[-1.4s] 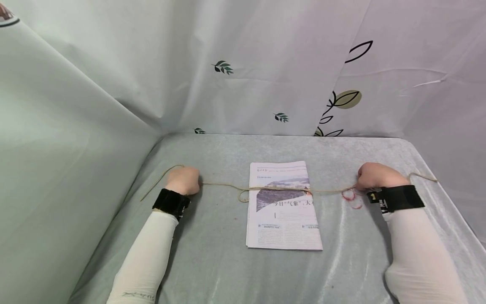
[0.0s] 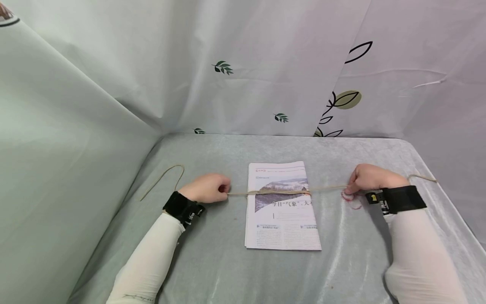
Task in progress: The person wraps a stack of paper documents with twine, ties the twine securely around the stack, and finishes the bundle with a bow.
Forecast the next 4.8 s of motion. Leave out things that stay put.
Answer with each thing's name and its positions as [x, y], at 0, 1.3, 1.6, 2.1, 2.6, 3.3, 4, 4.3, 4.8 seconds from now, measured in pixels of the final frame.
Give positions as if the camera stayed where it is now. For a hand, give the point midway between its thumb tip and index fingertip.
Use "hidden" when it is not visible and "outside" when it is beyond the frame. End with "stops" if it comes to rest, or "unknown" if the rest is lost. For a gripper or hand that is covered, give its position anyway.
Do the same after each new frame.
stack of folded newspapers: [281, 205] [281, 205] [281, 205] [281, 205] [278, 195] stops
length of tan twine: [281, 192] [281, 190] [281, 191] [282, 193] [281, 192] [283, 193] [283, 202] [283, 204] [282, 198]
left hand: [218, 197] [238, 210] [256, 236] [250, 237] [227, 202] [230, 201] [230, 193] [229, 199] [226, 194]
right hand: [348, 195] [321, 178] [310, 165] [306, 169] [322, 183] [322, 178] [325, 188] [322, 186] [321, 179]

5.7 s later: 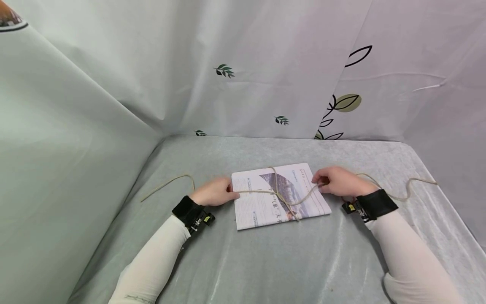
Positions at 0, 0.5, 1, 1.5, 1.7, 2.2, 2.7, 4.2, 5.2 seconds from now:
length of tan twine: [282, 198] [284, 196] [286, 195] [288, 193] [289, 191] [288, 190] [287, 191] [287, 191] [285, 188]
left hand: [229, 197] [235, 195] [239, 189] [240, 187] [240, 184] [236, 188] [236, 191] [236, 189] [234, 187]
right hand: [315, 188] [321, 188] [322, 190] [320, 180] [319, 176] [321, 175] [322, 174] [322, 181] [315, 180]

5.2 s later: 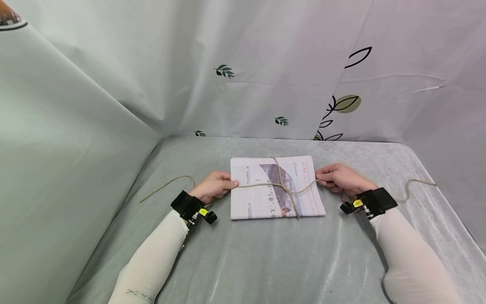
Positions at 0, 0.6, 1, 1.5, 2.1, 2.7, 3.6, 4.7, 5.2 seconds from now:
stack of folded newspapers: [275, 187] [275, 163] [282, 177] [281, 198] [282, 197] [285, 201] stops
length of tan twine: [285, 188] [283, 169] [280, 176] [282, 197] [282, 198] [281, 198] [282, 197] stops
left hand: [234, 187] [231, 169] [232, 181] [232, 194] [231, 183] [232, 182] [215, 187] [181, 164] [155, 145]
right hand: [315, 180] [318, 161] [325, 174] [326, 194] [313, 173] [316, 181] [350, 196] stops

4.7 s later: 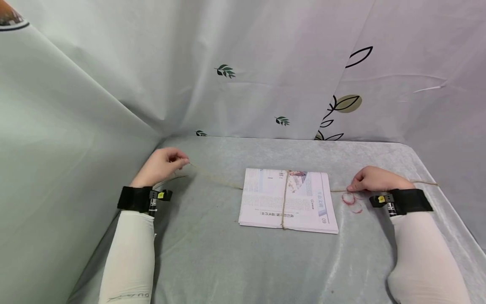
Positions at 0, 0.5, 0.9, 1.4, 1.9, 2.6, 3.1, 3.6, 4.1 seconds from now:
left hand: [182, 163] [157, 145] [148, 140] [219, 153] [238, 206] [250, 201] [243, 197] [258, 199] unknown
right hand: [351, 193] [352, 192] [352, 192] [353, 193] [353, 193] [353, 192] [349, 191] [310, 182] unknown

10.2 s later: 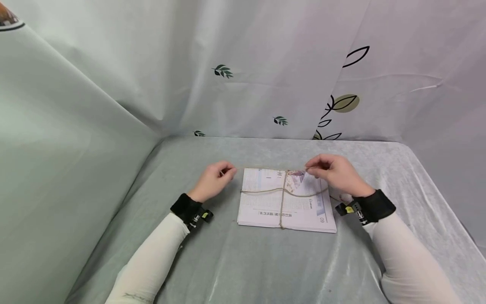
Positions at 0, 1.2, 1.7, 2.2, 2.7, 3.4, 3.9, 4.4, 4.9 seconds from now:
left hand: [231, 173] [230, 183] [232, 186] [233, 187] [245, 182] [251, 176] [253, 185] [257, 192] [258, 189]
right hand: [306, 170] [311, 164] [310, 166] [308, 164] [284, 208] stops

